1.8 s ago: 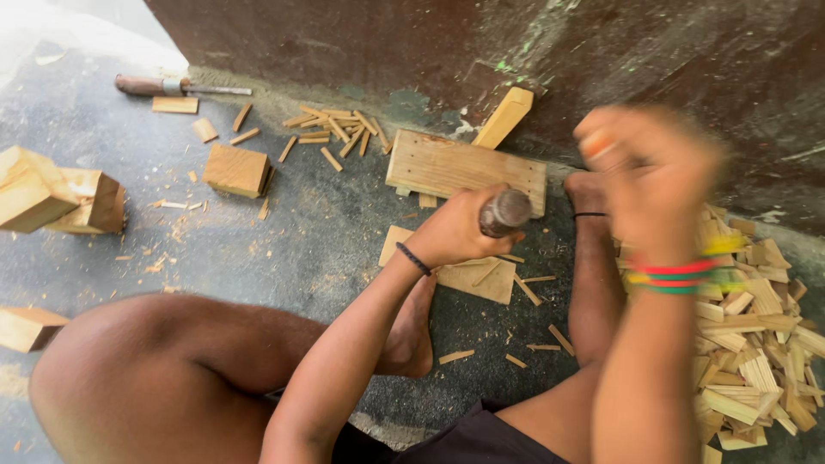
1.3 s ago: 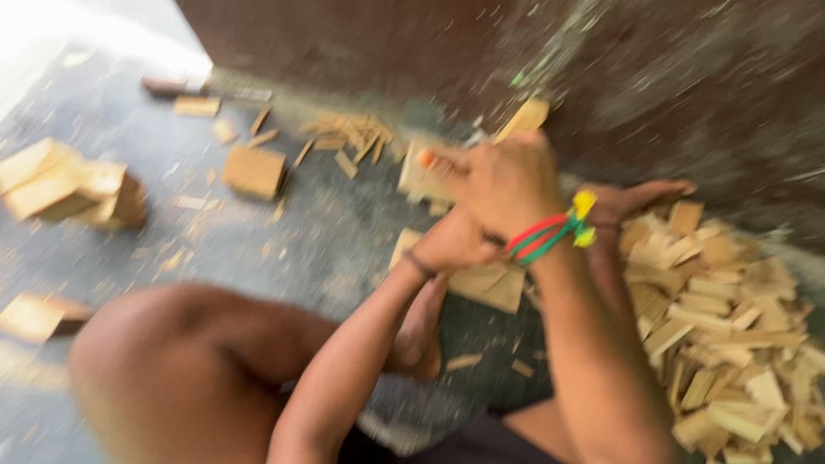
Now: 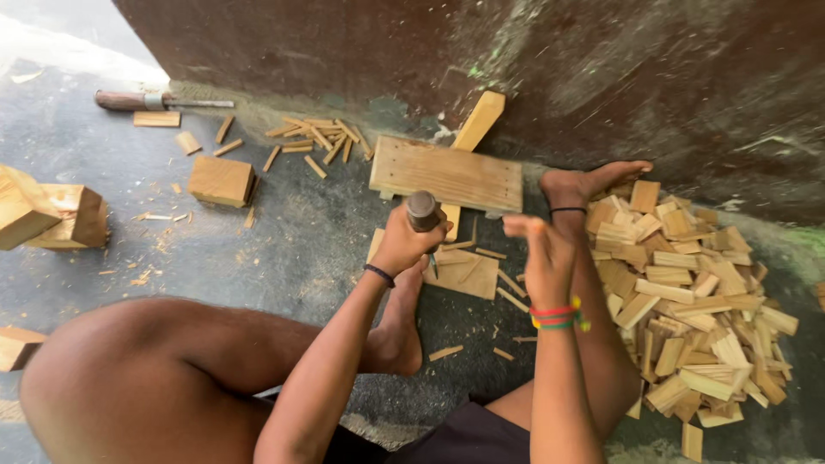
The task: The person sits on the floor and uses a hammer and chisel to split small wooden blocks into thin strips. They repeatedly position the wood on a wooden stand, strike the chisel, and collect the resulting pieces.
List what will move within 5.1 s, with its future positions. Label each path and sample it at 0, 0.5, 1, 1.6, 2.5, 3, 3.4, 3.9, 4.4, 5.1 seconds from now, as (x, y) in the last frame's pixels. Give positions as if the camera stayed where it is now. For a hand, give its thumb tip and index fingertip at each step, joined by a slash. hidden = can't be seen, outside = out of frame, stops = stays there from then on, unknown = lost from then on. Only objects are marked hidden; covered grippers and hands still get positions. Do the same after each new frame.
chisel with a round, worn wooden handle: (424, 215) (507, 251) (539, 299) (416, 218) (405, 184) (403, 194) (415, 194) (408, 196) (368, 183) (317, 175)
pale thin wood strip: hidden hidden hidden (433, 301) (389, 339) stops
small bunch of thin wood strips: hidden hidden hidden hidden hidden (469, 260) (500, 263) (478, 281) (469, 277) hidden
left hand: (453, 233)/(447, 229) (537, 280)/(523, 263) (566, 332)/(545, 305) (455, 232)/(437, 224) (433, 184)/(411, 181) (431, 196)/(413, 193) (443, 198)/(425, 196) (439, 201)/(418, 197) (399, 185)/(382, 185) (356, 162)/(337, 165)
right hand: (538, 228)/(512, 230) (436, 276)/(443, 258) (469, 263)/(468, 254) (433, 299)/(432, 300) (448, 274)/(453, 237) (482, 262)/(481, 249) (501, 271)/(504, 258) (485, 287)/(485, 267) (472, 287)/(472, 274) (490, 238)/(495, 230)

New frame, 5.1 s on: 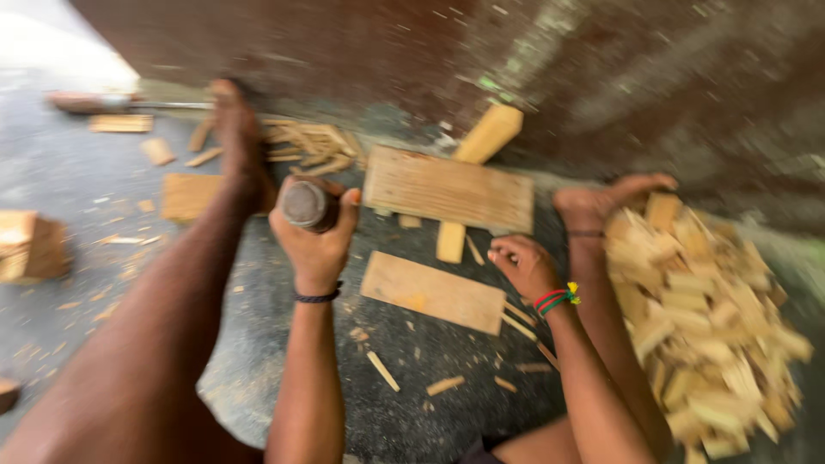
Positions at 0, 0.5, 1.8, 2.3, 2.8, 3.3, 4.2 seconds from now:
chisel with a round, worn wooden handle: (307, 206) (403, 235) (351, 218) (354, 216) (336, 213) (315, 209) (299, 205)
pair of thin wood strips: (518, 321) (516, 316) (512, 304) (521, 300) (521, 305) (523, 301) hidden
left hand: (354, 190)/(331, 194) (443, 232)/(419, 229) (392, 207)/(372, 209) (398, 211)/(378, 213) (374, 202)/(354, 206) (357, 196)/(337, 202) (354, 194)/(338, 197)
right hand: (493, 257)/(497, 246) (508, 330)/(518, 302) (501, 306)/(509, 307) (509, 315)/(529, 297) (516, 314)/(528, 318) (513, 303)/(527, 294) (517, 306)/(522, 302)

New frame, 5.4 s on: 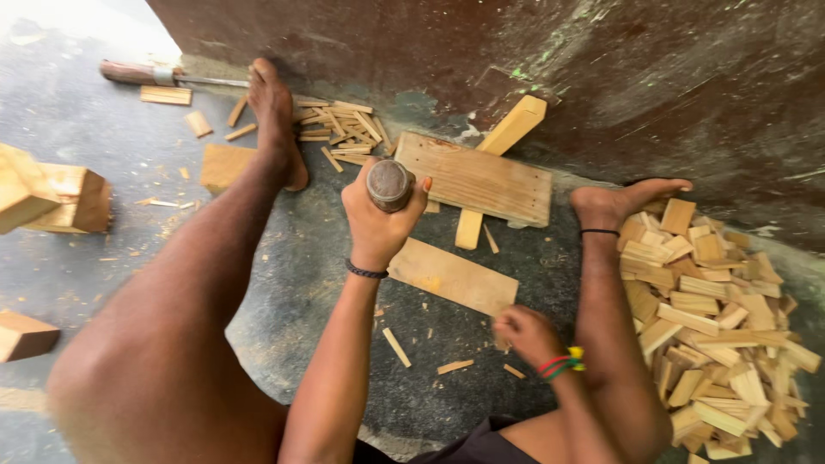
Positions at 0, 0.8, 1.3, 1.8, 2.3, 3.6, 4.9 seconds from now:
chisel with a round, worn wooden handle: (389, 186) (413, 181) (402, 184) (332, 179) (340, 174) (444, 240) (523, 343)
brownish thin wood strip: (501, 336) (427, 330) hidden hidden hidden hidden hidden
small flat wooden block: hidden hidden hidden hidden hidden (607, 302) (629, 296)
left hand: (429, 178)/(402, 184) (446, 177)/(416, 184) (440, 181)/(412, 189) (371, 172)/(354, 180) (383, 164)/(365, 169) (480, 245)/(467, 232) (566, 347)/(552, 327)
right hand: (500, 324)/(502, 324) (426, 336)/(436, 344) (394, 399)/(394, 386) (391, 357)/(403, 350) (483, 199)/(484, 189) (599, 300)/(621, 309) (635, 307)/(643, 291)

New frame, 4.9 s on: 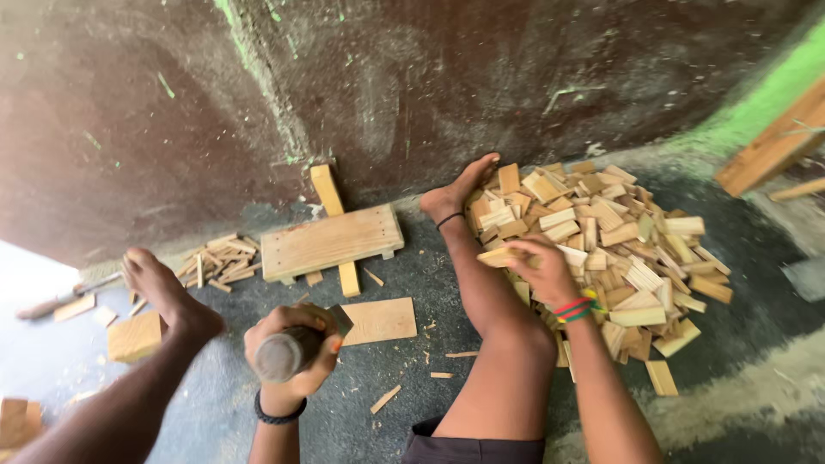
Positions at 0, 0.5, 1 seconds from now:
chisel with a round, worn wooden handle: (294, 349) (246, 369) (302, 329)
small flat wooden block: (500, 256) (411, 307) (388, 323)
left hand: (340, 333)/(317, 326) (301, 347)/(277, 339) (345, 312)/(320, 307)
right hand: (510, 262)/(507, 246) (419, 304)/(412, 296) (398, 322)/(389, 315)

